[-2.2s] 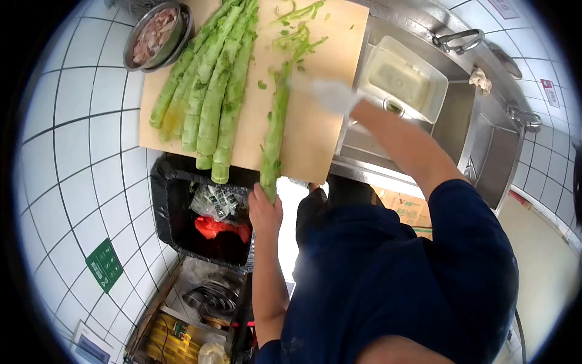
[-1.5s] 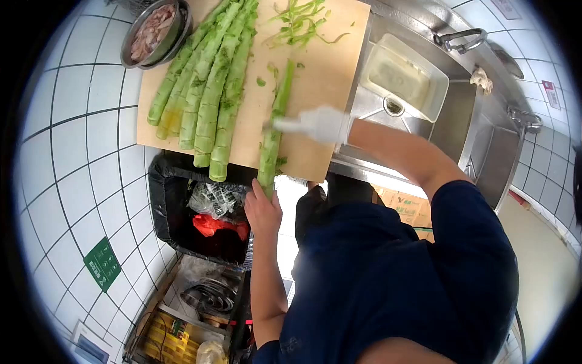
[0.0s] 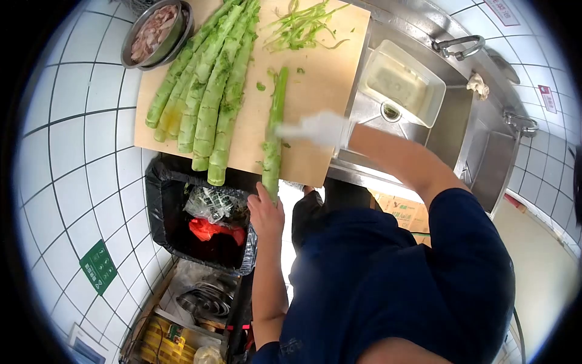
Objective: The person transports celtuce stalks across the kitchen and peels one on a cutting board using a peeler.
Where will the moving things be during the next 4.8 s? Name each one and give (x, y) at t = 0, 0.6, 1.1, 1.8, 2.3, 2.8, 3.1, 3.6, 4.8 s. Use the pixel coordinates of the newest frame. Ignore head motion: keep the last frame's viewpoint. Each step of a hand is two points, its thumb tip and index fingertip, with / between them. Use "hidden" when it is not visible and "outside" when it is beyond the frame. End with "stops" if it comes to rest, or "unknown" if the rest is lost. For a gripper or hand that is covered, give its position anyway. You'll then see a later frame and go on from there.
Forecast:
long green celtuce stalk: (274, 135) (277, 134) (279, 135) (280, 134) (279, 135) (280, 136) (277, 135) (275, 135) (249, 144)
metal vegetable peeler: (280, 133) (278, 103) (278, 135) (274, 148) (289, 111) (315, 50) (292, 93) (312, 48) (291, 129)
left hand: (278, 200)/(256, 183) (276, 200)/(259, 182) (279, 202)/(261, 178) (273, 201)/(265, 179) (276, 201)/(265, 180) (270, 206)/(267, 180) (269, 206)/(267, 180) (271, 207)/(261, 180) (257, 189)/(236, 172)
right hand: (306, 133)/(283, 129) (310, 113)/(283, 105) (313, 134)/(283, 132) (310, 131)/(279, 127) (314, 121)/(293, 113) (328, 83)/(307, 65) (316, 104)/(295, 92) (332, 74)/(318, 52) (318, 106)/(277, 115)

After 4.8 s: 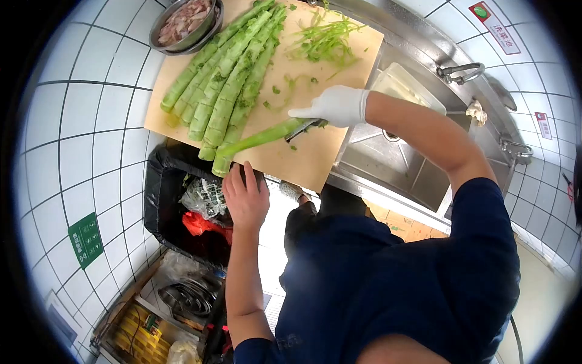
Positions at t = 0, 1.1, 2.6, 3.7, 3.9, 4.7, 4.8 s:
long green celtuce stalk: (260, 138) (296, 122) (294, 108) (288, 110) (289, 109) (287, 110) (286, 113)
metal vegetable peeler: (301, 130) (294, 133) (325, 55) (317, 65) (298, 89) (274, 150) (315, 67)
left hand: (262, 182)/(245, 161) (279, 180)/(272, 184) (278, 172)/(268, 177) (273, 172)/(265, 177) (275, 174)/(267, 179) (272, 176)/(263, 182) (272, 177)/(263, 182)
right hand: (328, 112)/(291, 115) (322, 146)/(294, 134) (343, 72)/(324, 55) (324, 93)/(308, 78) (316, 104)/(298, 92) (301, 140)/(282, 127) (326, 86)/(317, 68)

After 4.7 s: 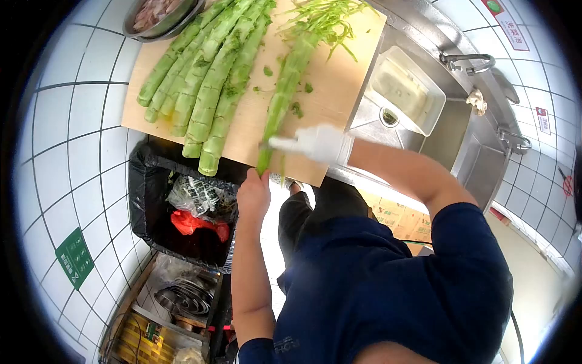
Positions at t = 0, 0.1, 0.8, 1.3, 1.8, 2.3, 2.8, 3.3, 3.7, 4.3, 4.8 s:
metal vegetable peeler: (269, 144) (315, 48) (317, 33) (315, 30) (307, 42) (329, 33) (330, 49) (272, 120) (275, 159) (324, 42) (264, 140)
left hand: (267, 172)/(257, 178) (267, 173)/(257, 179) (269, 176)/(262, 182) (265, 172)/(264, 180) (267, 173)/(262, 179) (267, 173)/(260, 180) (265, 174)/(255, 182) (277, 175)/(279, 184) (273, 174)/(274, 178) (276, 181)/(276, 180) (267, 170)/(257, 170)
right hand: (300, 131)/(279, 116) (328, 69)/(317, 49) (344, 52)/(323, 35) (330, 58)/(305, 41) (334, 64)/(307, 44) (347, 56)/(334, 34) (347, 71)/(330, 49) (308, 131)/(280, 119) (305, 159)/(282, 152) (338, 65)/(325, 41) (300, 149)/(271, 138)

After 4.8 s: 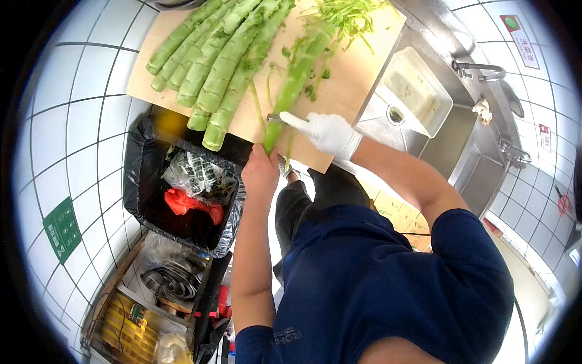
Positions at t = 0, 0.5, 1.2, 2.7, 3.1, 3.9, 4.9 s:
metal vegetable peeler: (276, 118) (303, 57) (272, 136) (319, 34) (285, 109) (333, 19) (281, 103)
left hand: (275, 150)/(264, 149) (275, 154)/(269, 155) (273, 157)/(263, 161) (277, 155)/(268, 149) (273, 154)/(267, 149) (270, 156)/(263, 158) (272, 159)/(261, 163)
right hand: (311, 132)/(284, 117) (331, 77)/(307, 59) (307, 142)/(277, 132) (345, 54)/(327, 36) (314, 123)/(289, 108) (338, 54)/(320, 40) (325, 105)/(293, 99)

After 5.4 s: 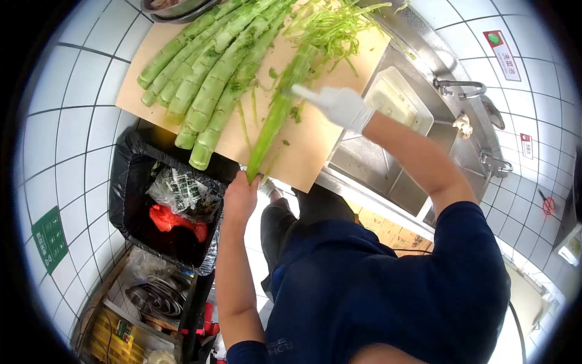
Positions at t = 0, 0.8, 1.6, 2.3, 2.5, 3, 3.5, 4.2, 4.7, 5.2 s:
metal vegetable peeler: (291, 90) (292, 102) (314, 52) (315, 58) (275, 118) (314, 50) (262, 144) (278, 121) (273, 136) (257, 151)
right hand: (324, 98)/(297, 86) (321, 121)/(300, 102) (313, 108)/(299, 91) (336, 75)/(317, 59) (309, 126)/(280, 119) (341, 68)/(321, 46) (294, 154)/(265, 142) (304, 124)/(285, 108) (292, 152)/(282, 135) (293, 159)/(264, 148)

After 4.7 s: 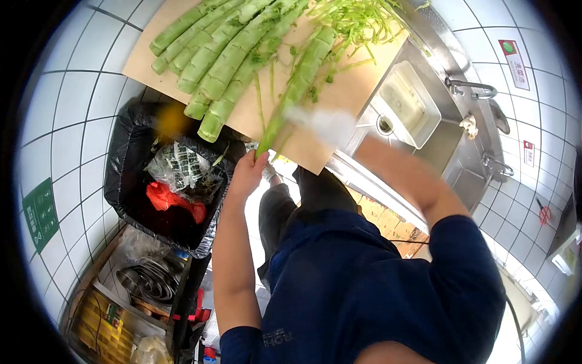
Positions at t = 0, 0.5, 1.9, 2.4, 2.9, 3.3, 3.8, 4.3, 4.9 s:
metal vegetable peeler: (289, 113) (274, 126) (363, 31) (307, 81) (279, 114) (344, 40) (350, 40) (365, 31) (362, 21)
right hand: (308, 130)/(299, 113) (310, 137)/(281, 122) (374, 49)/(364, 35) (332, 98)/(315, 78) (308, 129)/(282, 114) (354, 64)/(345, 44) (365, 64)/(357, 42) (376, 51)/(366, 31) (379, 37)/(367, 18)

